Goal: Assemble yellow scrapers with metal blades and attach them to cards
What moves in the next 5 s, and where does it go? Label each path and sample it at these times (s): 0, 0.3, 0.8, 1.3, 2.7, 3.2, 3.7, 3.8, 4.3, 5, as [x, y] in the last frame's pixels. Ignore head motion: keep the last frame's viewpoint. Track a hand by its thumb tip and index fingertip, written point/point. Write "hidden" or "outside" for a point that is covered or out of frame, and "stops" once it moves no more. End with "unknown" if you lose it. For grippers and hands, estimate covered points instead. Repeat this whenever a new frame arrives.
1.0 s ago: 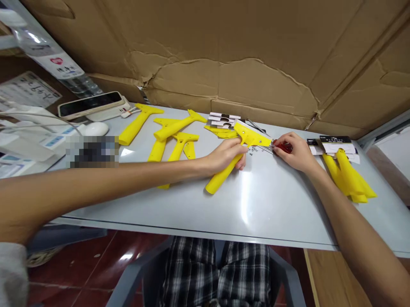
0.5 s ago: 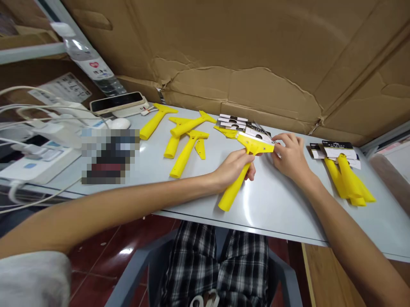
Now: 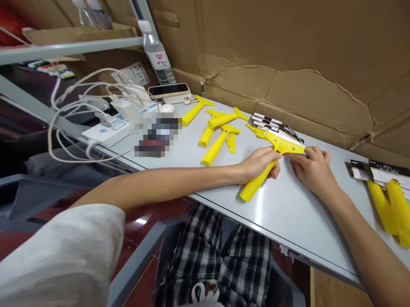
yellow scraper: [268, 168] [265, 166] [266, 165] [265, 166] [265, 164] [265, 158] [269, 162] stops
left hand: [281, 155]/[283, 160] [278, 153]/[280, 158] [278, 152]/[282, 157] [277, 153]/[283, 156] [287, 153]/[279, 151] [285, 153]/[279, 151] [286, 167]/[279, 163] [288, 167]/[279, 162] [287, 169]/[280, 164] [286, 165]/[278, 162]
right hand: [296, 160]/[288, 155] [296, 160]/[289, 157] [298, 160]/[293, 158] [294, 162]/[287, 158] [294, 162]/[289, 162] [295, 164]/[292, 158] [296, 162]/[302, 158] [293, 164]/[298, 160] [296, 164]/[297, 165] [296, 166]/[294, 167]

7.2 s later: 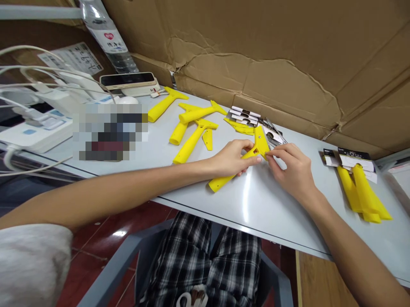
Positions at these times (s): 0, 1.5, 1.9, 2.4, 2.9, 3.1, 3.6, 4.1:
yellow scraper: [247, 155] [244, 148] [251, 140] [249, 146] [249, 149] [245, 161] [246, 156] [249, 163]
left hand: [263, 159]/[256, 158] [254, 150]/[255, 128] [251, 147]/[263, 130] [254, 152]/[263, 136] [260, 156]/[269, 141] [264, 154]/[266, 141] [260, 151]/[260, 139] [264, 154]/[264, 144]
right hand: [270, 158]/[268, 155] [267, 158]/[269, 144] [274, 156]/[272, 149] [268, 155]/[266, 153] [275, 157]/[266, 156] [276, 157]/[269, 159] [278, 156]/[273, 157] [278, 152]/[273, 152]

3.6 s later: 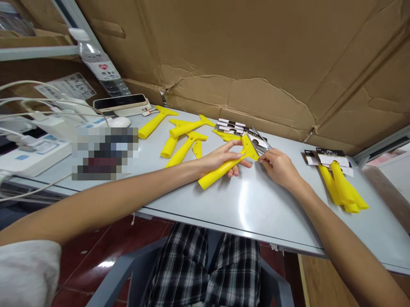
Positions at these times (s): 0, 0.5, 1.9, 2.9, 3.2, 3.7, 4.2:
yellow scraper: [233, 163] [236, 169] [235, 176] [232, 173] [233, 165] [231, 163] [231, 162]
red-handled screwdriver: [271, 152] [271, 152] [271, 152] [271, 152] [273, 153] [288, 130] [299, 133]
left hand: [244, 156]/[245, 146] [248, 159]/[248, 150] [251, 164]/[250, 159] [246, 159]/[244, 154] [241, 153]/[241, 149] [238, 150]/[238, 145] [237, 149]/[237, 145]
right hand: [264, 160]/[260, 162] [259, 156]/[257, 157] [252, 154]/[251, 155] [245, 146]/[248, 149] [272, 146]/[279, 146] [299, 131]/[300, 129] [324, 132]/[335, 123]

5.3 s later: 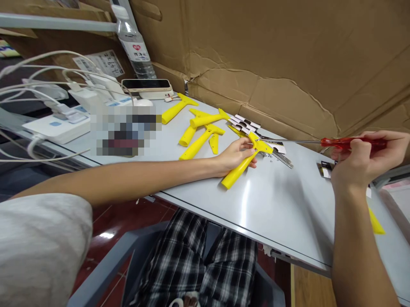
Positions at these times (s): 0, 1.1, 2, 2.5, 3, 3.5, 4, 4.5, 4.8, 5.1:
red-handled screwdriver: [327, 142] [327, 142] [326, 145] [325, 149] [324, 152] [321, 156] stops
right hand: [356, 148]/[372, 138] [356, 149]/[371, 140] [353, 150]/[366, 145] unknown

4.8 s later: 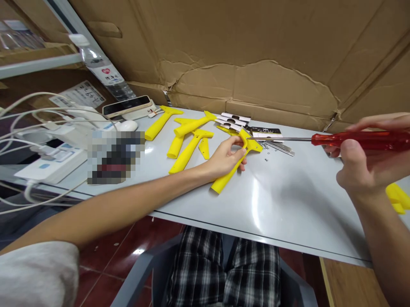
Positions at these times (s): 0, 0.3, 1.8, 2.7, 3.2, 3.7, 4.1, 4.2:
right hand: [344, 147]/[373, 126] [333, 138]/[365, 128] [338, 147]/[365, 126] [333, 138]/[360, 128] [328, 144]/[359, 124] [328, 143]/[360, 124] [316, 143]/[352, 131] [325, 139]/[350, 133]

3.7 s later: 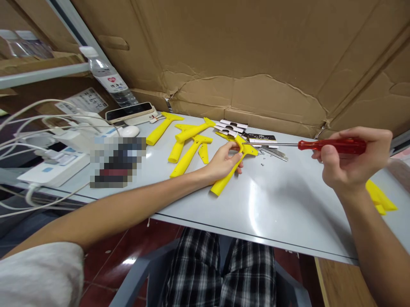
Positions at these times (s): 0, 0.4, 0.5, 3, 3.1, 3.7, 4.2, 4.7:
right hand: [315, 150]/[340, 135] [305, 150]/[333, 140] [312, 147]/[333, 142] [315, 146]/[341, 140] [314, 149]/[344, 133] [309, 155]/[345, 133] [311, 149]/[341, 134] [310, 149]/[339, 131]

